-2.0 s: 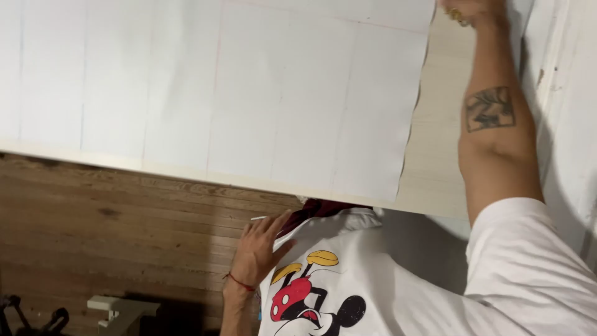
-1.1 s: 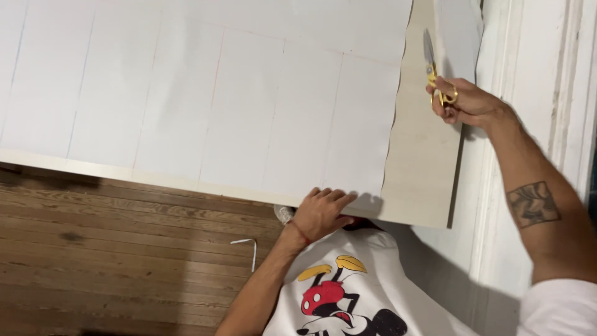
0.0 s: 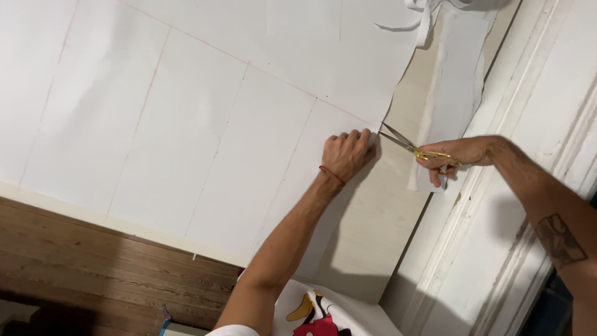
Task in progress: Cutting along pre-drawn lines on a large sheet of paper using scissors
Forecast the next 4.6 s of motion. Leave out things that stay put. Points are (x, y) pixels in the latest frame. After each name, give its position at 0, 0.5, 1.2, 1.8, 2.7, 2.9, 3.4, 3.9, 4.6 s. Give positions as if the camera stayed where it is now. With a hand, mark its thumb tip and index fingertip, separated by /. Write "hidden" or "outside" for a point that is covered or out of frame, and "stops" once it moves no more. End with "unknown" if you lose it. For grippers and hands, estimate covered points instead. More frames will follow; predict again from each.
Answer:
gold-handled scissors: (419, 152) (409, 142) (403, 138) (408, 139) (404, 136) stops
left hand: (367, 144)/(359, 144) (359, 141)/(357, 150) (360, 140)/(358, 151) (373, 145)/(362, 143) (370, 144)/(362, 139) (368, 145)/(361, 142) (370, 144)/(358, 144) (367, 155)/(364, 141) (356, 193)/(352, 163)
right hand: (419, 164)/(426, 168) (409, 158)/(431, 157) (408, 157)/(425, 153) (405, 148)/(420, 156) (403, 147)/(419, 154) (401, 150)/(420, 155) (402, 148)/(422, 151) (401, 149)/(422, 149) (418, 150)/(426, 148)

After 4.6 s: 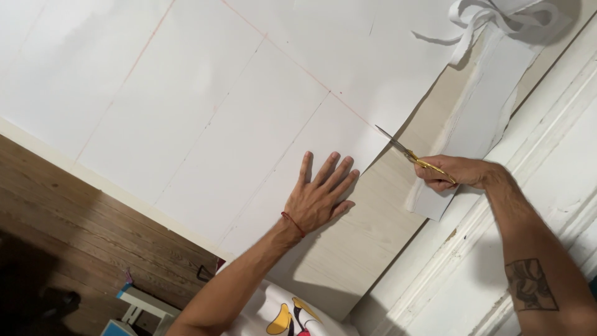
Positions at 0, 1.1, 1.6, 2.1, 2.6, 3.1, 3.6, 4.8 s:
gold-handled scissors: (413, 157) (412, 160) (408, 158) (405, 157) (403, 154) (399, 150) (398, 150) (383, 138)
right hand: (428, 174)/(438, 174) (411, 174)/(432, 178) (410, 173)/(427, 179) (407, 173)/(422, 179) (405, 170)/(421, 176) (400, 167)/(414, 173) (397, 165)/(413, 173) (377, 152)/(394, 164)

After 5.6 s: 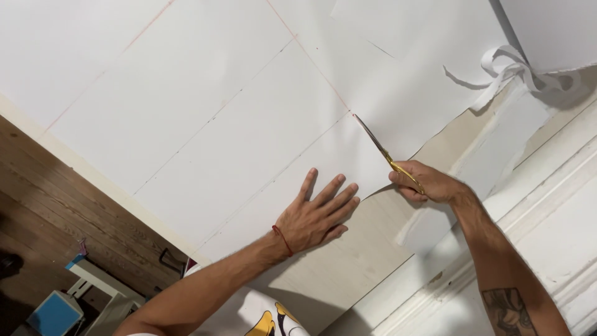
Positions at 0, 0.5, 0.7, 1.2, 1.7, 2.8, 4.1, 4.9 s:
gold-handled scissors: (389, 160) (386, 155) (385, 154) (378, 145) (374, 140) (363, 127) (348, 108) (337, 93)
right hand: (386, 172)/(399, 187) (382, 166)/(395, 184) (382, 165)/(390, 182) (377, 156)/(384, 171) (374, 157)/(385, 169) (364, 144)/(376, 156) (348, 124)/(367, 135) (336, 106)/(355, 121)

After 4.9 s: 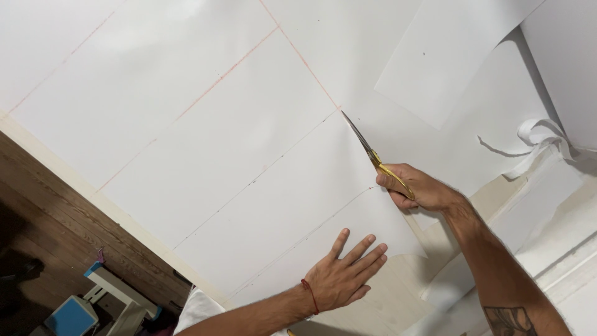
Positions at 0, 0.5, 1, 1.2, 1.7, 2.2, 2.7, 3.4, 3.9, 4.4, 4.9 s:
gold-handled scissors: (376, 161) (369, 150) (364, 143) (362, 139) (354, 130) (346, 119) (338, 107) (336, 105) (326, 94) (320, 84) (313, 73)
left hand: (369, 288)/(385, 257) (367, 288)/(384, 258) (365, 291)/(381, 260) (364, 292)/(381, 260) (363, 294)/(379, 265) (363, 294)/(379, 267) (363, 295)/(378, 266) (250, 211)/(282, 159) (249, 210)/(281, 161) (247, 208)/(278, 159) (247, 211)/(278, 156)
right hand: (375, 176)/(392, 188) (369, 167)/(389, 179) (362, 159)/(378, 173) (361, 155)/(379, 170) (351, 145)/(372, 160) (343, 134)/(367, 150) (335, 122)/(358, 139) (336, 118)/(350, 144) (324, 106)/(342, 131) (318, 96)/(336, 124) (310, 86)/(332, 109)

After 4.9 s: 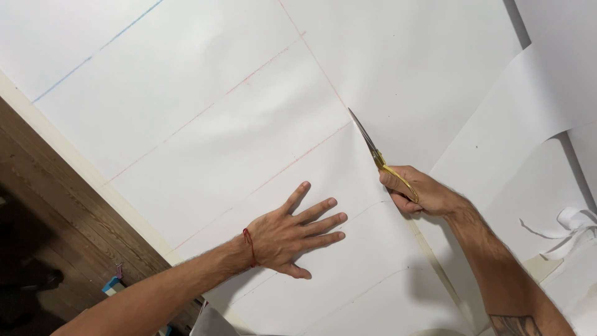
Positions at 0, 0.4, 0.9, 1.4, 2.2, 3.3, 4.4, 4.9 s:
gold-handled scissors: (380, 161) (376, 154) (369, 147) (365, 140) (355, 130) (344, 108) (330, 83) (324, 71)
right hand: (378, 174)/(394, 192) (373, 168)/(394, 183) (367, 160)/(381, 178) (362, 153)/(383, 168) (351, 145)/(369, 165) (340, 121)/(357, 144) (327, 94)/(343, 119) (321, 84)/(341, 108)

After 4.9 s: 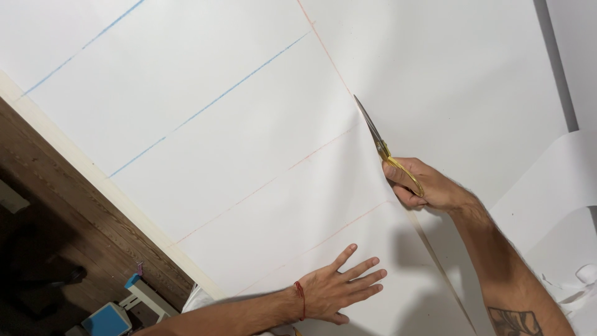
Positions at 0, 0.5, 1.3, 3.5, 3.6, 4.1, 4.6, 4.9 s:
gold-handled scissors: (383, 151) (379, 141) (370, 125) (343, 78) (343, 77) (343, 76) (345, 83) (341, 87)
left hand: (345, 322)/(382, 287) (344, 323)/(381, 287) (343, 322)/(381, 287) (355, 281)/(374, 271) (348, 257)/(356, 223) (276, 130)/(266, 48) stops
right hand: (382, 167)/(397, 185) (377, 156)/(391, 177) (368, 141)/(381, 163) (341, 93)/(361, 117) (344, 90)/(359, 118) (343, 90)/(342, 121) (342, 95)/(347, 127) (341, 105)/(347, 129)

